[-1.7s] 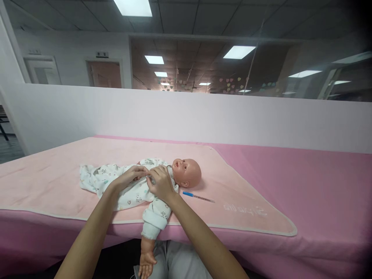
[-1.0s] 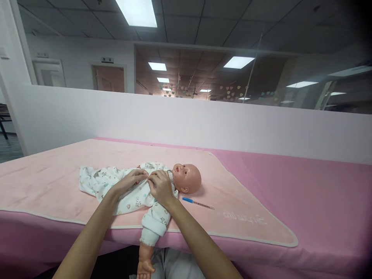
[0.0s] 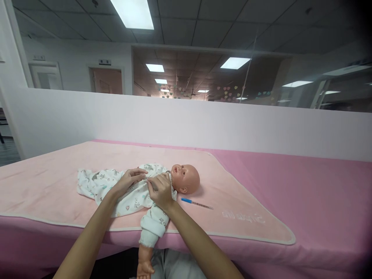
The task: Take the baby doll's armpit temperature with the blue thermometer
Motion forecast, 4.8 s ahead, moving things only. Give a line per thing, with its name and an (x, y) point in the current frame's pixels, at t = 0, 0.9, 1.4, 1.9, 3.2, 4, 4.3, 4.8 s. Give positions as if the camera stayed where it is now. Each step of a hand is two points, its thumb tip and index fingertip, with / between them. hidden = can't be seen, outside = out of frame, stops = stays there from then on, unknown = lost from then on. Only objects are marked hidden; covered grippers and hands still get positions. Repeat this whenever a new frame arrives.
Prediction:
left hand: (146, 175)/(148, 174) (130, 181)/(133, 174) (131, 181)/(132, 175) (132, 183)/(131, 180) (162, 172)/(161, 174) (155, 163)/(156, 169) (150, 167)/(154, 157) (151, 166)/(153, 165)
right hand: (149, 180)/(148, 182) (129, 184)/(128, 184) (132, 184)/(131, 185) (134, 183)/(135, 180) (207, 205)/(205, 208) (163, 174)/(160, 171) stops

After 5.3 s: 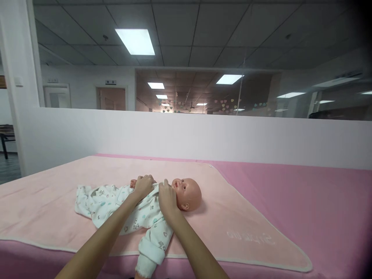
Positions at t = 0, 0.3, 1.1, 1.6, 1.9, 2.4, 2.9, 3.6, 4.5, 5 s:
right hand: (164, 189)/(160, 188) (168, 203)/(168, 204) (193, 176)/(187, 181) (195, 180)/(185, 184) (216, 177)/(213, 172) (186, 180)/(184, 178) (191, 178)/(188, 180) (195, 182)/(187, 183) (189, 180)/(185, 178) (191, 177)/(187, 180)

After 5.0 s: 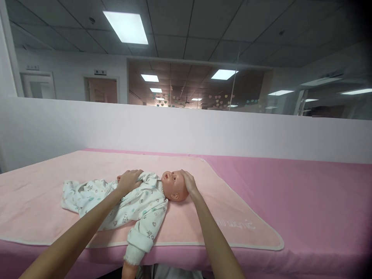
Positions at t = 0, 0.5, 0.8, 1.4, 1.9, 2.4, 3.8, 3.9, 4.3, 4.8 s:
blue thermometer: hidden hidden hidden hidden hidden hidden (137, 155) (138, 161) (166, 183) (185, 211)
left hand: (142, 179)/(143, 174) (142, 179)/(143, 175) (142, 179)/(143, 174) (141, 177)/(143, 170) (144, 177)/(147, 176) (144, 171)/(146, 177) (140, 169)/(144, 172) (140, 169)/(144, 172) (148, 186)/(150, 184) (147, 179)/(150, 184)
right hand: (182, 170)/(178, 173) (199, 173)/(196, 169) (180, 172)/(176, 169) unknown

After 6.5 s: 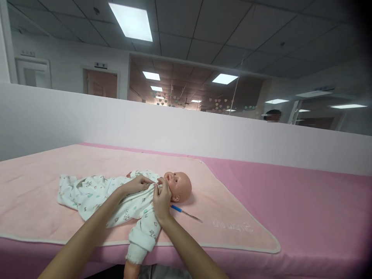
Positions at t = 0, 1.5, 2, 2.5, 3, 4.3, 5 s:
right hand: (157, 184)/(157, 178) (153, 184)/(149, 182) (155, 185)/(150, 181) (154, 186)/(150, 181) (155, 185)/(150, 178) (155, 187)/(151, 180) (157, 184)/(154, 181)

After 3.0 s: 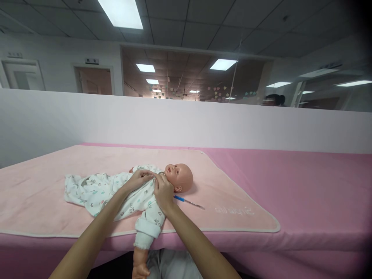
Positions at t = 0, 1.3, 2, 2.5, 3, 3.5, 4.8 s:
left hand: (154, 176)/(156, 175) (154, 176)/(155, 177) (154, 180)/(154, 177) (154, 179)/(155, 178) (143, 179)/(144, 183) (142, 184)/(145, 184) (143, 185)/(145, 185)
right hand: (157, 179)/(152, 172) (157, 181)/(153, 174) (159, 177)/(156, 175) (159, 178)/(155, 175) (147, 185)/(143, 183) (148, 182)/(147, 183) (146, 181)/(145, 182)

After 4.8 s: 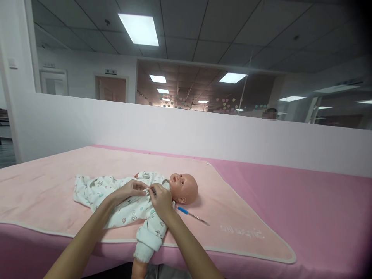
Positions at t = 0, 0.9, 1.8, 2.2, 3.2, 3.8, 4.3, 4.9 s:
left hand: (147, 192)/(149, 192) (146, 194)/(146, 188) (144, 193)/(147, 186) (146, 192)/(148, 186) (134, 196)/(136, 193) stops
right hand: (150, 188)/(149, 189) (151, 189)/(149, 189) (151, 189)/(149, 189) (151, 188)/(149, 190) (157, 184)/(153, 183) (137, 195)/(133, 192) (137, 192)/(134, 193) (137, 191)/(134, 192)

